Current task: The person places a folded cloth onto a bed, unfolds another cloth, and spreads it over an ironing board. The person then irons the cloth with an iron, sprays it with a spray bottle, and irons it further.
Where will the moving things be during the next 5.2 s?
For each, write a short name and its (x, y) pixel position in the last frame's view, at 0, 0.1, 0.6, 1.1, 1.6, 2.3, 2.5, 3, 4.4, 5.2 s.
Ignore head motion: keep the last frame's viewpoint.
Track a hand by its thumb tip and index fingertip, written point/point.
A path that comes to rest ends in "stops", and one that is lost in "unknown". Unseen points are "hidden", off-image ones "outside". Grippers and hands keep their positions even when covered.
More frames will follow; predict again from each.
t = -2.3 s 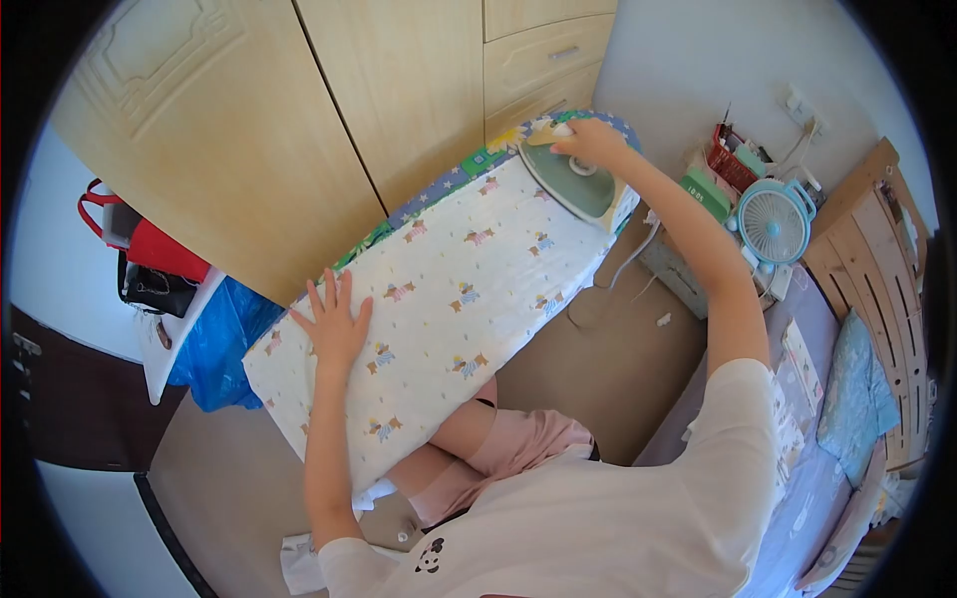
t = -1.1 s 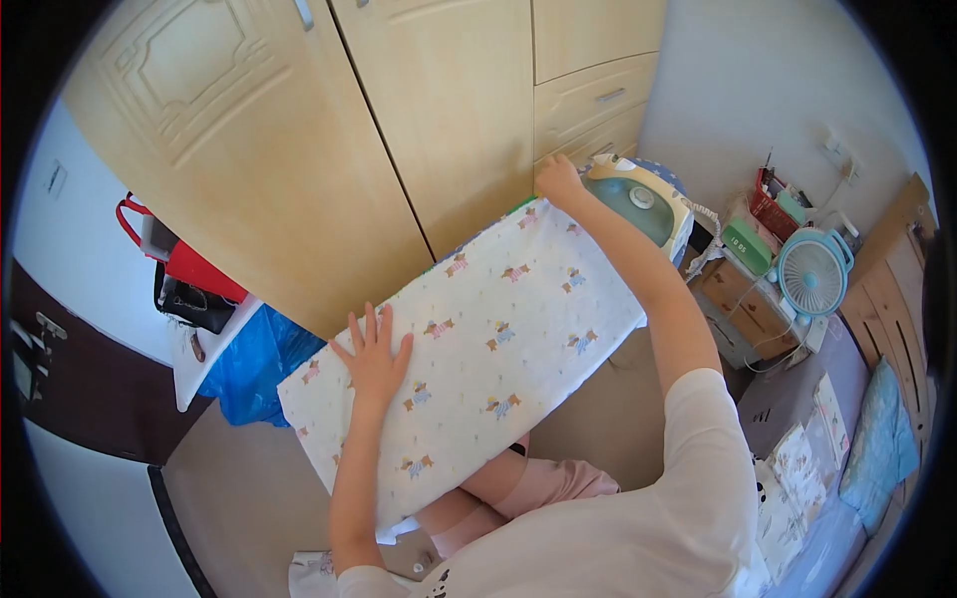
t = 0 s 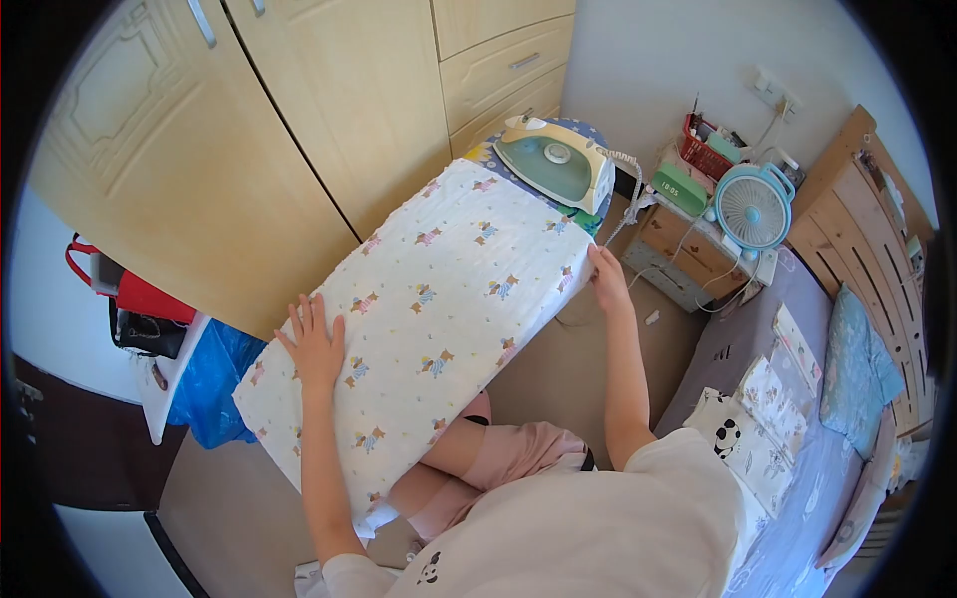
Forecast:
white cloth with bear print: (419, 321) (418, 322) (419, 329) (399, 332) (383, 345) stops
right hand: (594, 245)/(584, 248) (596, 247)/(590, 253) (604, 258)/(603, 263) (501, 279)/(504, 252) (483, 290)/(488, 256) (486, 289)/(489, 255) unknown

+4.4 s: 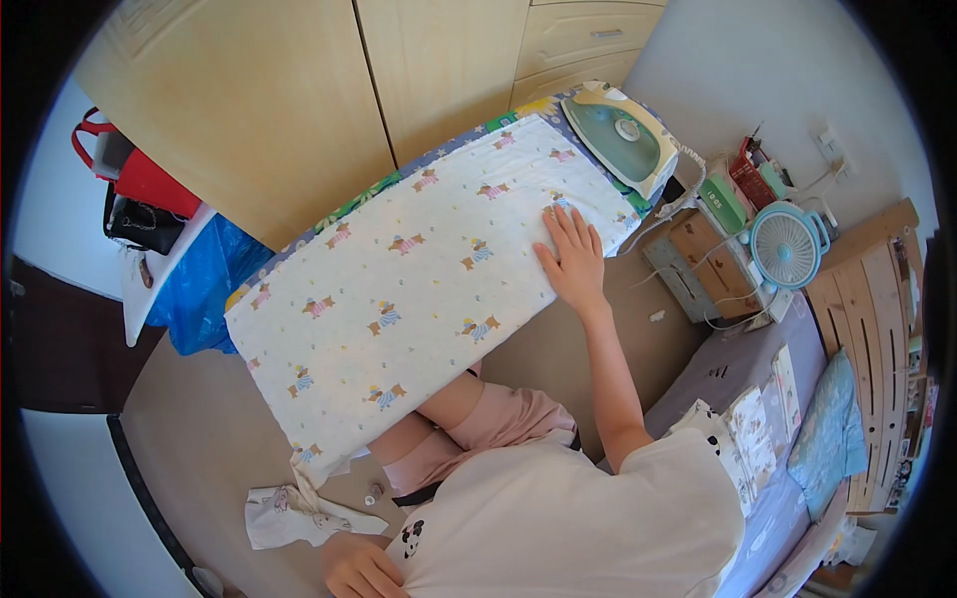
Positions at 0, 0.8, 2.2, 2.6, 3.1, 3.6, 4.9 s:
green and cream steam iron: (622, 138) (622, 138) (619, 120) (569, 148) (562, 165) (559, 162) (556, 158)
left hand: outside outside (353, 309)/(334, 269) (355, 307)/(334, 268) (349, 289)/(332, 259) (376, 257)/(354, 220) (381, 261)/(354, 220)

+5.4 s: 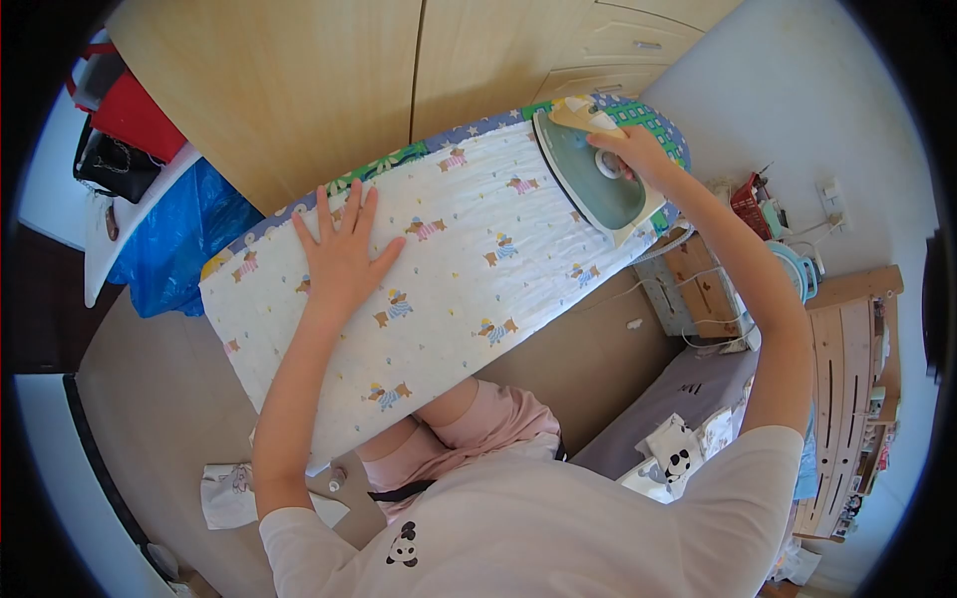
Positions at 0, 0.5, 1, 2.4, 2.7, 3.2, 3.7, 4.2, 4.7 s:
green and cream steam iron: (600, 166) (599, 166) (598, 166) (590, 158) (554, 210) (551, 210) (553, 215) (552, 206) (554, 202)
right hand: (591, 140)/(606, 157) (590, 140)/(606, 156) (590, 139)/(605, 157) (606, 146)/(613, 129) (575, 214)/(580, 186) (571, 214)/(585, 183) (573, 221)/(585, 188) (570, 211)/(583, 179) (570, 171)/(575, 165)

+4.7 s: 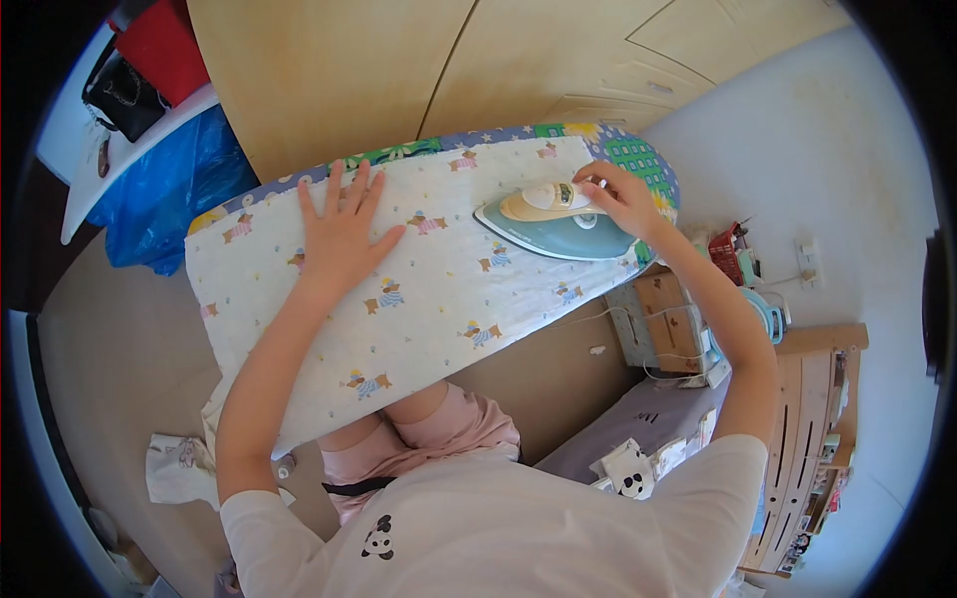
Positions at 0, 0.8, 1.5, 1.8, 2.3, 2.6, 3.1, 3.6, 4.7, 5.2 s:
green and cream steam iron: (556, 220) (557, 220) (560, 226) (556, 199) (558, 196) (560, 198) (561, 191) (566, 192) stops
right hand: (578, 194)/(581, 189) (585, 176)/(587, 187) (573, 231)/(586, 195) (565, 200)/(589, 177) (567, 196)/(592, 174) (566, 201)/(590, 178) (569, 191)/(590, 168) stops

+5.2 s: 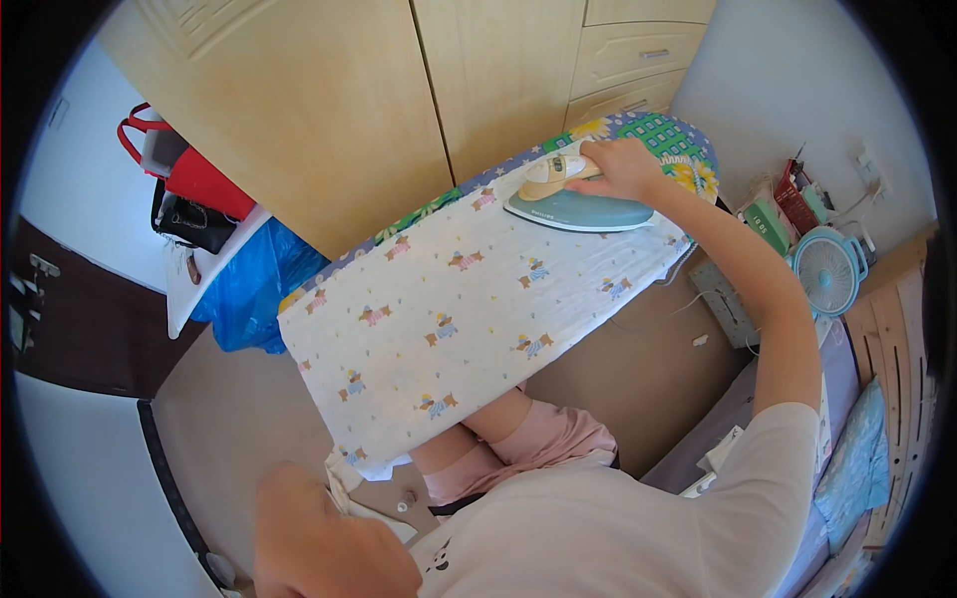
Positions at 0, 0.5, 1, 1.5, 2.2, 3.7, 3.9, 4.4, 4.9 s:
green and cream steam iron: (577, 194) (575, 193) (577, 195) (575, 186) (645, 148) (537, 223) (467, 279) (431, 320) (431, 320)
small clear spray bottle: (405, 501) (405, 501) (405, 501) (405, 501) (405, 501) (405, 501) (405, 501) (408, 498) (339, 520)
left hand: outside (452, 276)/(428, 235) unknown
right hand: (572, 186)/(592, 163) (570, 184)/(593, 160) (575, 193)/(592, 164) (572, 180)/(589, 154) (628, 112)/(645, 123) (525, 187)/(536, 198) (442, 227)/(453, 243) (435, 263)/(440, 243) (467, 521)/(419, 482)

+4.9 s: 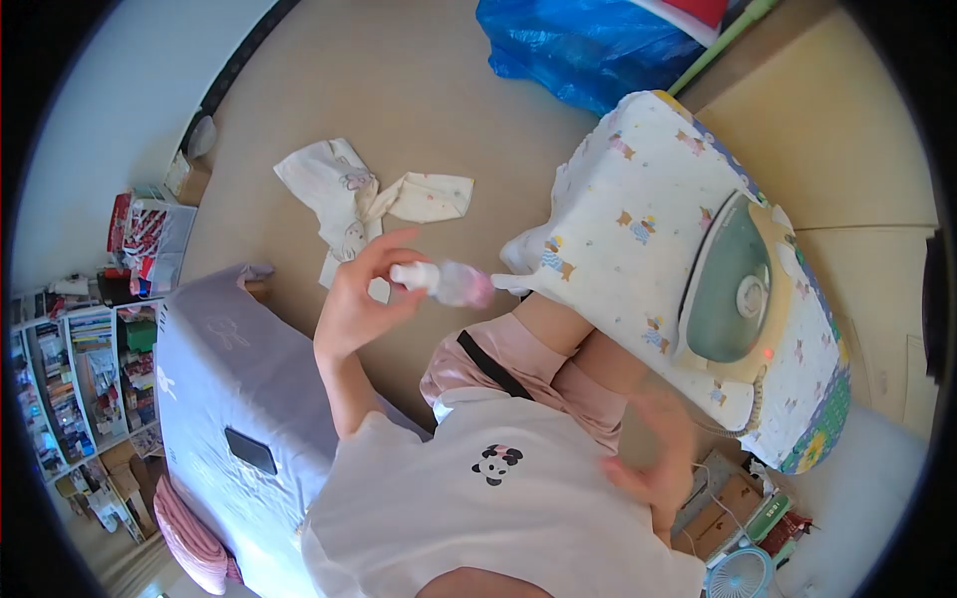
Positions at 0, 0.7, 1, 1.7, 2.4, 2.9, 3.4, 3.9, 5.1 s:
small clear spray bottle: (446, 283) (729, 500) (776, 477) (791, 437) (802, 430) (805, 430) (804, 424) (802, 423) (796, 410)
left hand: (420, 292)/(417, 234) (672, 364)/(696, 317) (635, 287)/(650, 250) unknown
right hand: (603, 468)/(642, 407) (738, 517)/(763, 434) (779, 468)/(810, 454) (800, 421)/(817, 418) (807, 417)/(824, 414) (810, 415)/(827, 414) (808, 412)/(825, 407) (807, 406)/(827, 402) (803, 393)/(817, 388)

